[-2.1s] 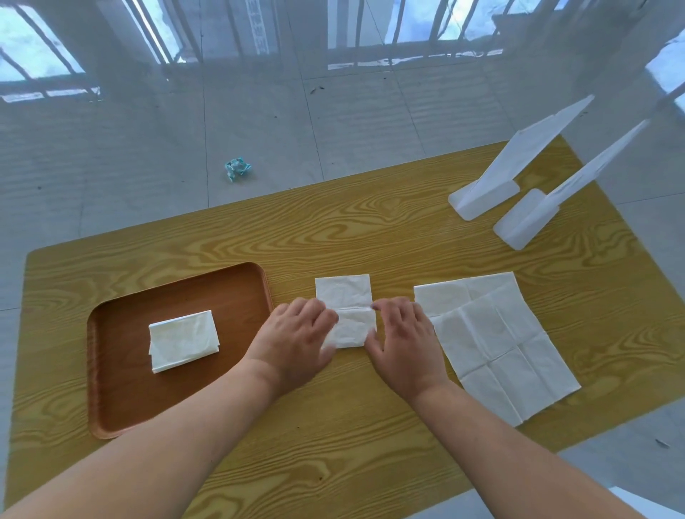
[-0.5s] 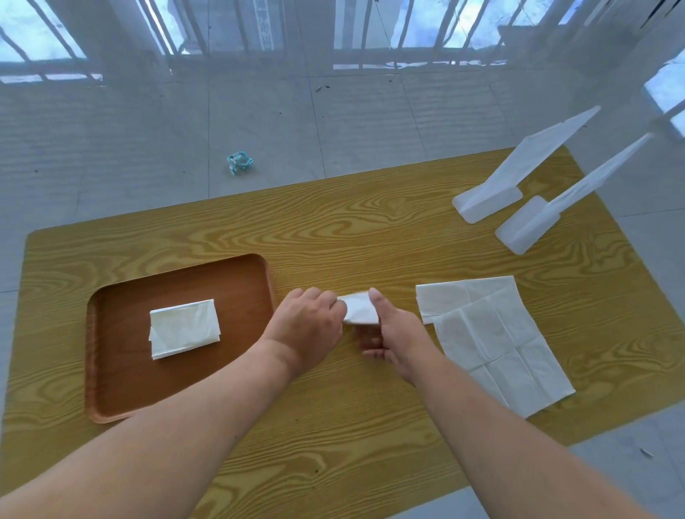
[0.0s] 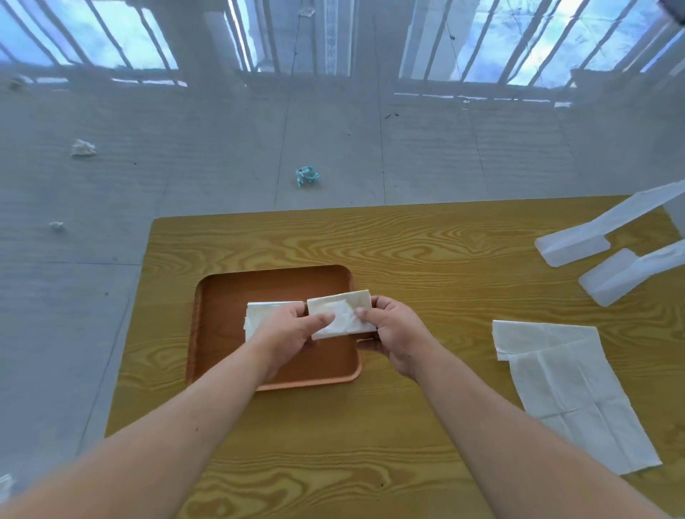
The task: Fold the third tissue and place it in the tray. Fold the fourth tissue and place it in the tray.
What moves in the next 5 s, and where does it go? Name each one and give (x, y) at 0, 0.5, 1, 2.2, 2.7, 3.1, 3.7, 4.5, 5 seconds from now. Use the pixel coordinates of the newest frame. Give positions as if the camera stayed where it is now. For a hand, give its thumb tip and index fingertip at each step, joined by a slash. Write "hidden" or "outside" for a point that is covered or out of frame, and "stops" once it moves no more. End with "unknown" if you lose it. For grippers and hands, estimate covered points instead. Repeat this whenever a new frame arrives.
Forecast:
white paper tissue: (339, 315) (276, 322) (266, 319) stops
white paper tissue: (580, 405) (580, 405) (580, 405) (567, 403) (474, 327) (433, 332) (432, 336) (449, 355) (447, 353)
left hand: (335, 313)/(332, 319) (270, 326)/(244, 300) (415, 365)/(417, 321) (511, 409)/(533, 379) (441, 344)/(444, 337) (378, 353)/(381, 340) (394, 323)/(391, 304) (434, 370)/(411, 346) (431, 373)/(419, 366)
right hand: (357, 312)/(352, 310) (314, 313)/(325, 316) (461, 350)/(485, 318) (557, 416)/(558, 421) (459, 383)/(479, 335) (447, 394)/(441, 345) (429, 404)/(447, 356) (448, 410)/(447, 383) (440, 414)/(445, 376)

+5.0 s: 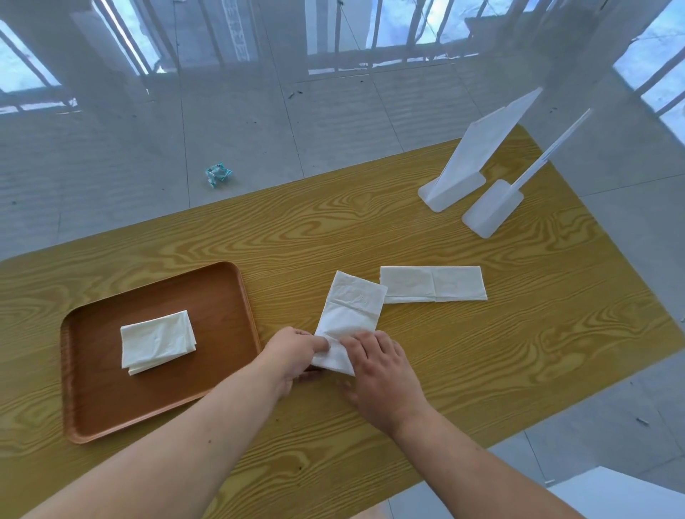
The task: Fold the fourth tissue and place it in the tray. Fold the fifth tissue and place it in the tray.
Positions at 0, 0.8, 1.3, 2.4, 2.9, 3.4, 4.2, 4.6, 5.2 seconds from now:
white paper tissue: (349, 321) (354, 310) (349, 314) (338, 320) (195, 333) (158, 336) stops
white paper tissue: (432, 284) (432, 284) (432, 284) (432, 284) (432, 284) (432, 284) (345, 319) (329, 340) (349, 333)
left hand: (329, 346)/(319, 342) (340, 354)/(340, 329) (349, 363)/(344, 324) (317, 333)/(307, 332) (165, 334)/(170, 340) (204, 370)/(196, 332) (312, 359)/(302, 335) (310, 344)/(294, 314) (329, 295)/(331, 319)
right hand: (342, 383)/(343, 345) (362, 355)/(358, 337) (372, 338)/(369, 340) (345, 308)/(340, 318) (203, 325)/(203, 331) (251, 328)/(262, 299) (342, 342)/(334, 319) (358, 358)/(339, 332) (358, 361)/(348, 345)

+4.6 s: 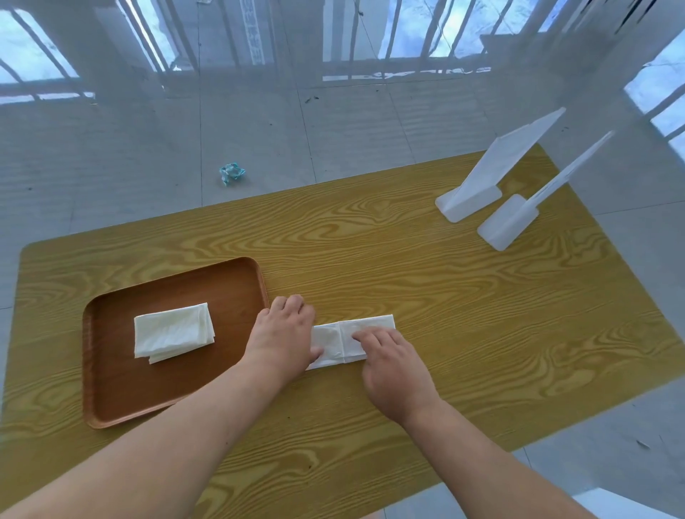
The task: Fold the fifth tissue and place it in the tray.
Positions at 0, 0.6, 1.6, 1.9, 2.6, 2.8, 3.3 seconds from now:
white paper tissue: (342, 341) (364, 336) (357, 325) (260, 328) (174, 330) (168, 333) (165, 335)
left hand: (325, 345)/(311, 314) (349, 297)/(348, 321) (341, 327)/(338, 305) (232, 317)/(226, 329) (168, 351)/(148, 313) (167, 352)/(148, 309) (170, 377)/(156, 328)
right hand: (373, 361)/(355, 334) (373, 364)/(363, 347) (364, 310)/(356, 317) (269, 322)/(264, 327) (182, 348)/(188, 307) (167, 354)/(171, 304) (172, 375)/(180, 323)

